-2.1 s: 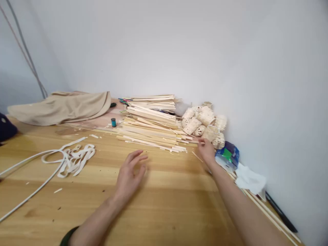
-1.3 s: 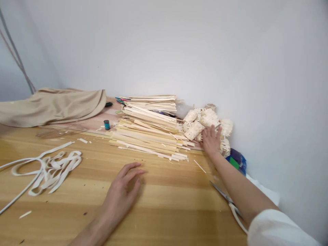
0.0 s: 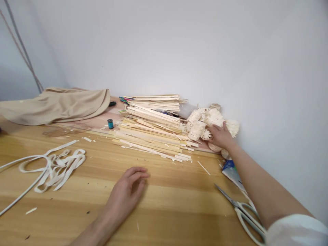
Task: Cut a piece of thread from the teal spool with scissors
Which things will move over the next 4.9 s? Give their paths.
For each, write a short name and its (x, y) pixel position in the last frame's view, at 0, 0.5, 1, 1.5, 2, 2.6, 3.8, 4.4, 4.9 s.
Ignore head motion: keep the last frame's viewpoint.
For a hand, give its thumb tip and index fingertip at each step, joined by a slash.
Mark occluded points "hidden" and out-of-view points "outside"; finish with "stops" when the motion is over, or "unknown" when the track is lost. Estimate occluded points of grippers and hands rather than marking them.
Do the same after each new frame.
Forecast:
woven bamboo cylinder: (215, 145) (216, 145) (216, 145) (216, 145) (216, 145) (216, 145) (216, 145) (216, 145) (223, 144)
left hand: (144, 179)/(150, 178) (144, 180)/(150, 180) (145, 180)/(150, 180) (145, 181)/(150, 181) (146, 181)/(151, 183) stops
right hand: (208, 138)/(205, 129) (208, 132)/(212, 126) (212, 129)/(215, 125) (209, 129)/(211, 126) (211, 127)/(214, 128) (213, 131)/(211, 126) (221, 128)/(221, 126) (222, 151)/(220, 147) (209, 141)/(207, 134)

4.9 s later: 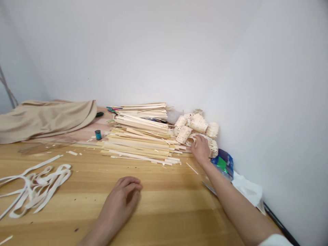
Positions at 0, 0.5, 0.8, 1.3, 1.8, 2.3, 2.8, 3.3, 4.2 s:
woven bamboo cylinder: (199, 124) (198, 123) (198, 123) (199, 124) (200, 125) (200, 125) (200, 125) (200, 129) (199, 132)
right hand: (195, 143)/(193, 137) (204, 126)/(207, 126) (200, 126)/(202, 126) (198, 132)/(196, 133) (205, 141)/(206, 134) (206, 141)/(203, 134) (203, 138)/(208, 136) (200, 138)/(197, 136) (210, 158)/(205, 151)

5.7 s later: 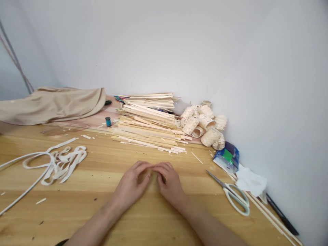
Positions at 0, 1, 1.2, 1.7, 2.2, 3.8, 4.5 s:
left hand: (150, 172)/(155, 167) (149, 173)/(154, 171) (145, 170)/(151, 168) stops
right hand: (159, 175)/(150, 172) (159, 173)/(150, 172) (165, 166)/(157, 165) (175, 151)/(172, 151) (175, 149)/(174, 148) unknown

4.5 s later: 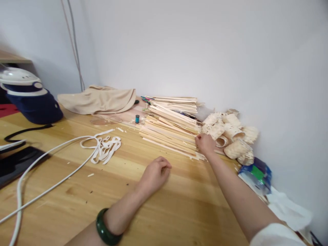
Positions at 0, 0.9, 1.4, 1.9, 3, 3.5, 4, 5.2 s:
short thin bamboo sliver: hidden (213, 164) (215, 186) hidden hidden hidden hidden hidden
long flat bamboo strip: hidden hidden (167, 148) (167, 148) (183, 165) (177, 154) (177, 154) hidden
left hand: (167, 169)/(173, 170) (168, 169)/(172, 170) (166, 170)/(171, 172) (166, 170)/(172, 172) (174, 182)/(178, 169) (171, 178)/(173, 163) (170, 177)/(171, 165) (156, 155)/(162, 152)
right hand: (198, 137)/(196, 139) (219, 167)/(219, 170) (228, 196)/(217, 188) outside (199, 194)/(194, 179) (195, 178)/(191, 169) outside (173, 167)/(168, 165)

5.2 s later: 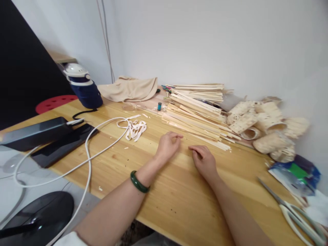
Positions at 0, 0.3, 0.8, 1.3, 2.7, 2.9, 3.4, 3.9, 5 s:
teal thread spool: (159, 107) (159, 107) (159, 107) (164, 99) (193, 145) (192, 143) (192, 144) (192, 143) (186, 144)
left hand: (178, 138)/(183, 136) (186, 139)/(189, 134) (161, 102)/(157, 100) (169, 99)/(167, 99) (199, 143)/(198, 141) (198, 142)/(196, 141) (201, 142)/(197, 141) (201, 144)/(197, 141) (189, 137)/(192, 139)
right hand: (194, 151)/(188, 149) (194, 151)/(189, 148) (195, 150)/(189, 148) (196, 149)/(190, 148) (201, 147)/(198, 150) (203, 146)/(200, 149) (198, 148)/(196, 149) (197, 149)/(195, 148) (200, 147)/(199, 150)

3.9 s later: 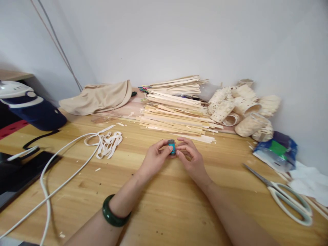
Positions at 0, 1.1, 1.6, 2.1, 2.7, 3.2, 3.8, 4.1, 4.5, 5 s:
teal thread spool: (172, 147) (164, 149) (121, 137) (140, 141) (156, 150) (132, 140) (117, 136) (117, 138) (157, 154) (149, 145)
left hand: (178, 147)/(176, 144) (166, 141)/(168, 143) (118, 122)/(117, 120) (149, 133)/(148, 131) (163, 141)/(167, 137) (134, 127)/(137, 123) (116, 126)/(114, 123) (121, 125)/(116, 124) (168, 146)/(172, 142) (157, 136)/(160, 133)
right hand: (177, 152)/(175, 151) (180, 149)/(181, 152) (206, 140)/(205, 142) (223, 138)/(222, 135) (172, 158)/(169, 163) (215, 132)/(213, 132) (259, 134)/(259, 137) (253, 137)/(253, 139) (192, 151)/(184, 136) (176, 156)/(172, 158)

